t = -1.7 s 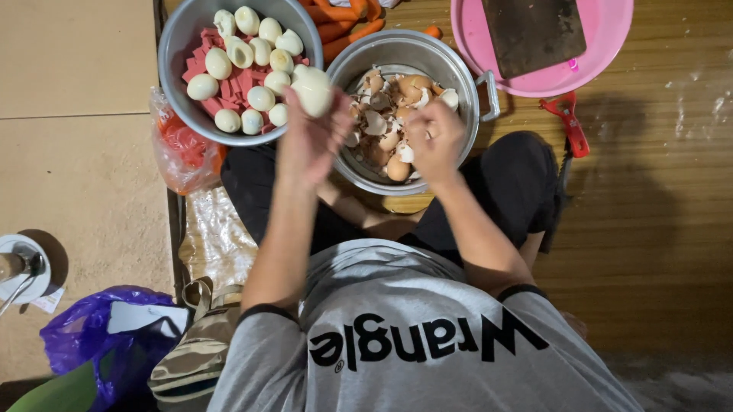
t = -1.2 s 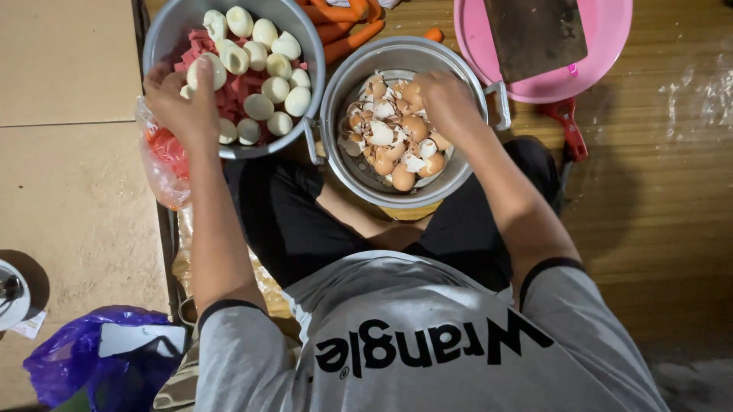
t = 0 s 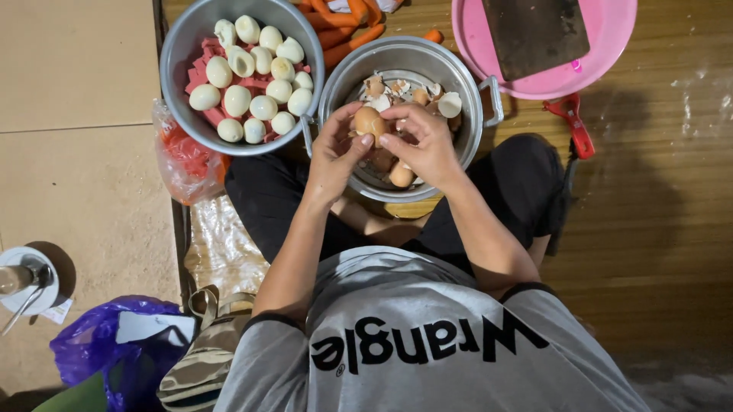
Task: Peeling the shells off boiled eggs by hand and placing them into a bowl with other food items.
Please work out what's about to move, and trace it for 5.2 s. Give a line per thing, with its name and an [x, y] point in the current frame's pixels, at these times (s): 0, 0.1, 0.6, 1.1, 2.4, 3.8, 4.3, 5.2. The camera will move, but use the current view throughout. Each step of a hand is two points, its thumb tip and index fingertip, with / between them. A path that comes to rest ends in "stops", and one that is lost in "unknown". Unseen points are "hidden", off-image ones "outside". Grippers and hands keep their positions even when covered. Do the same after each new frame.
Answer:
boiled egg: [369, 122] [372, 123] [375, 124] [364, 124] [371, 145] [374, 154] [356, 129] [374, 146]
left hand: [371, 136]/[358, 104] [374, 136]/[360, 104] [372, 136]/[356, 103] [351, 133]/[351, 104] [388, 156]/[367, 123] [389, 167]/[375, 114] [344, 129]/[356, 114] [383, 154]/[370, 113]
right hand: [379, 138]/[381, 112] [383, 133]/[386, 113] [401, 125]/[403, 121] [406, 124]/[411, 122] [406, 124]/[406, 102] [388, 133]/[386, 132] [406, 129]/[400, 119] [400, 127]/[387, 119]

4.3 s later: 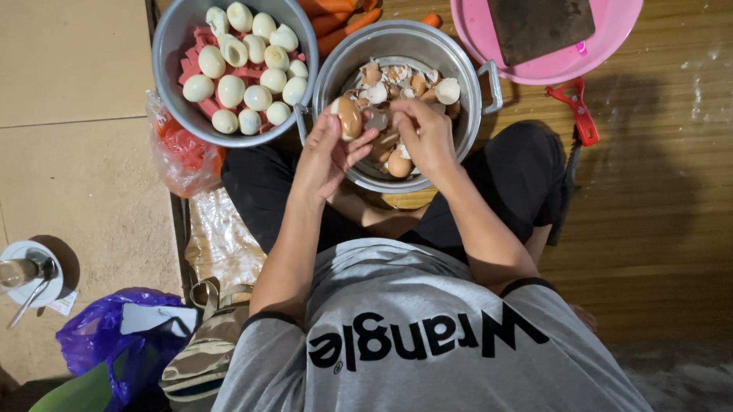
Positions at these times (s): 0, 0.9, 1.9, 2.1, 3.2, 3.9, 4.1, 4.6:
boiled egg: [346, 118] [364, 135] [358, 134] [351, 128] [352, 129] [347, 129] [351, 129] [375, 118]
left hand: [333, 118]/[345, 102] [373, 144]/[359, 101] [367, 139]/[366, 110] [355, 132]/[350, 104] [374, 135]/[357, 101] [363, 136]/[351, 102] [374, 136]/[350, 96] [375, 133]/[358, 91]
right hand: [397, 117]/[390, 106] [390, 115]/[377, 107] [392, 112]/[388, 117] [401, 109]/[405, 88] [374, 131]/[368, 113] [411, 111]/[410, 90] [384, 122]/[374, 116] [380, 129]/[383, 103]

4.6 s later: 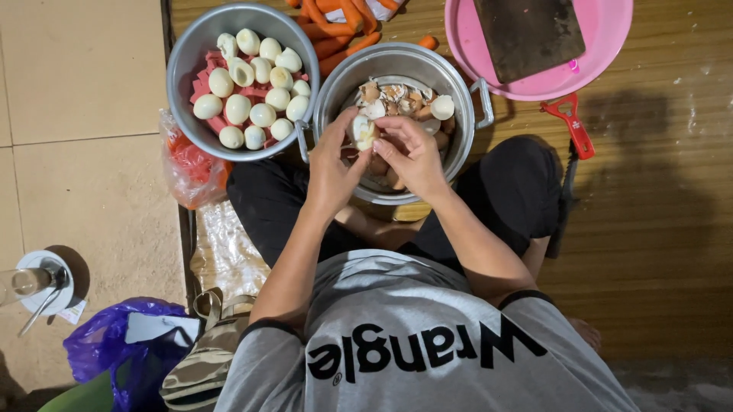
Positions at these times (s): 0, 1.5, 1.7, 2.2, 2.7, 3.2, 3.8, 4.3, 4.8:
boiled egg: [363, 130] [198, 66] [210, 54] stops
boiled egg: hidden hidden hidden hidden [361, 111] [353, 170] [353, 152] [366, 119] [387, 125]
left hand: [368, 145]/[351, 107] [204, 73]/[192, 49] [185, 48]/[170, 51] [263, 105]/[251, 87] [266, 109]/[259, 92] [267, 118]/[260, 100] [264, 117]/[258, 101] [378, 150]/[334, 99] [395, 143]/[385, 106]
right hand: [372, 142]/[375, 117] [413, 109]/[411, 104] [414, 150]/[395, 158] [393, 87]/[376, 89] [356, 121]/[355, 84] [347, 174]/[345, 155] [348, 161]/[369, 141] [382, 110]/[382, 114] [385, 129]/[388, 103]

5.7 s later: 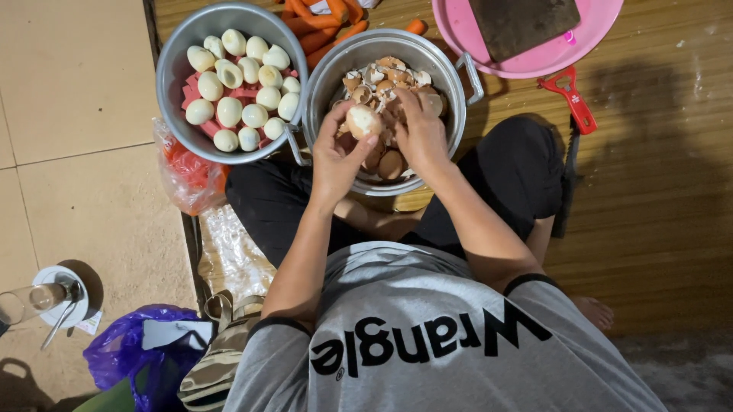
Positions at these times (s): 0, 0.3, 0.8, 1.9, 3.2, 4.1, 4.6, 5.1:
boiled egg: [364, 122] [362, 123] [369, 128] [364, 131] [364, 126] [358, 128] [374, 124] [398, 105]
left hand: [375, 137]/[349, 100] [380, 139]/[351, 103] [377, 148]/[366, 109] [381, 150]/[361, 106] [382, 142]/[349, 99] [355, 143]/[351, 114] [367, 138]/[360, 108] [375, 145]/[355, 108]
right hand: [394, 119]/[393, 99] [379, 119]/[371, 104] [377, 129]/[374, 112] [372, 133]/[368, 104] [372, 128]/[364, 106] [388, 130]/[386, 106] [386, 111]/[377, 105] [408, 105]/[407, 91]

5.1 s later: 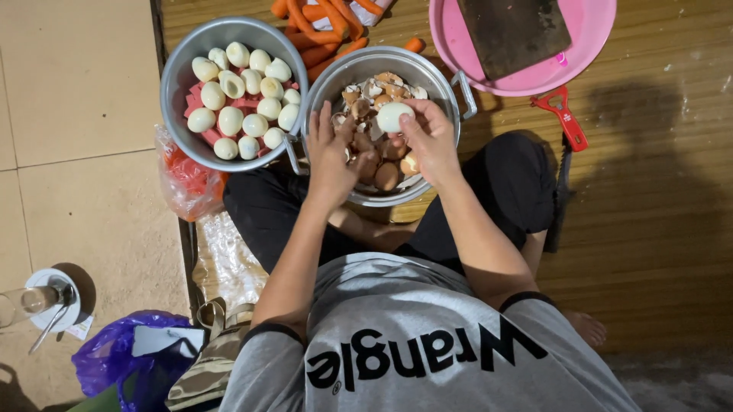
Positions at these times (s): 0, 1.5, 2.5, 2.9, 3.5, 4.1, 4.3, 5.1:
boiled egg: [395, 117] [364, 142] [368, 144] [358, 141] [349, 136] [361, 143] [361, 148] [353, 150]
left hand: [372, 155]/[353, 119] [359, 143]/[363, 126] [379, 153]/[370, 123] [369, 152]/[353, 116] [343, 133]/[343, 120] [359, 140]/[355, 125] [351, 139]/[363, 127] [360, 145]/[360, 124]
right hand: [404, 117]/[404, 103] [404, 126]/[391, 118] [386, 131]/[386, 130] [369, 143]/[372, 135] [362, 143]/[370, 126] [376, 138]/[374, 130] [390, 128]/[388, 125] [368, 148]/[366, 140]

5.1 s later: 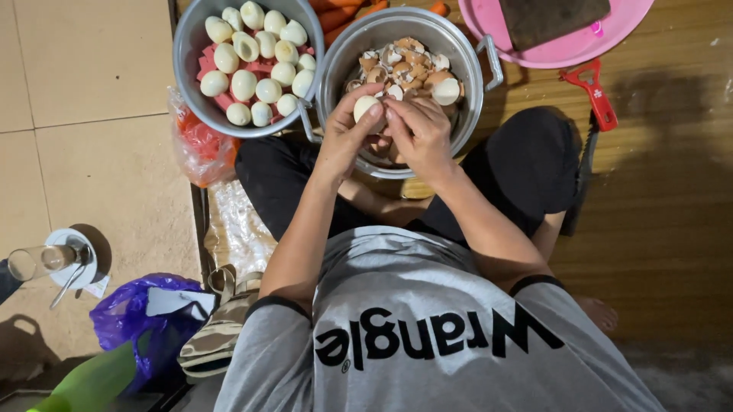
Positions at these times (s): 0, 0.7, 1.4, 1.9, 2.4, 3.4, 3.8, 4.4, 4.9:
boiled egg: [369, 112] [362, 123] [379, 122] [331, 117] [239, 61] [252, 56] stops
brown egg with cracked shell: hidden hidden hidden hidden [371, 134] [358, 120] [349, 102] [345, 87] [344, 91]
left hand: [377, 108]/[377, 86] [399, 131]/[380, 70] [399, 119]/[392, 73] [325, 107]/[357, 70] [265, 74]/[251, 51] [275, 80]/[270, 65] [277, 86]/[272, 68] [357, 111]/[327, 76] [357, 107]/[340, 77]
right hand: [385, 110]/[384, 101] [405, 101]/[399, 95] [390, 111]/[393, 110] [417, 102]/[428, 100] [426, 96]/[414, 82] [367, 120]/[357, 120] [360, 91]/[350, 91] [366, 86]/[364, 75] [364, 100]/[363, 77]

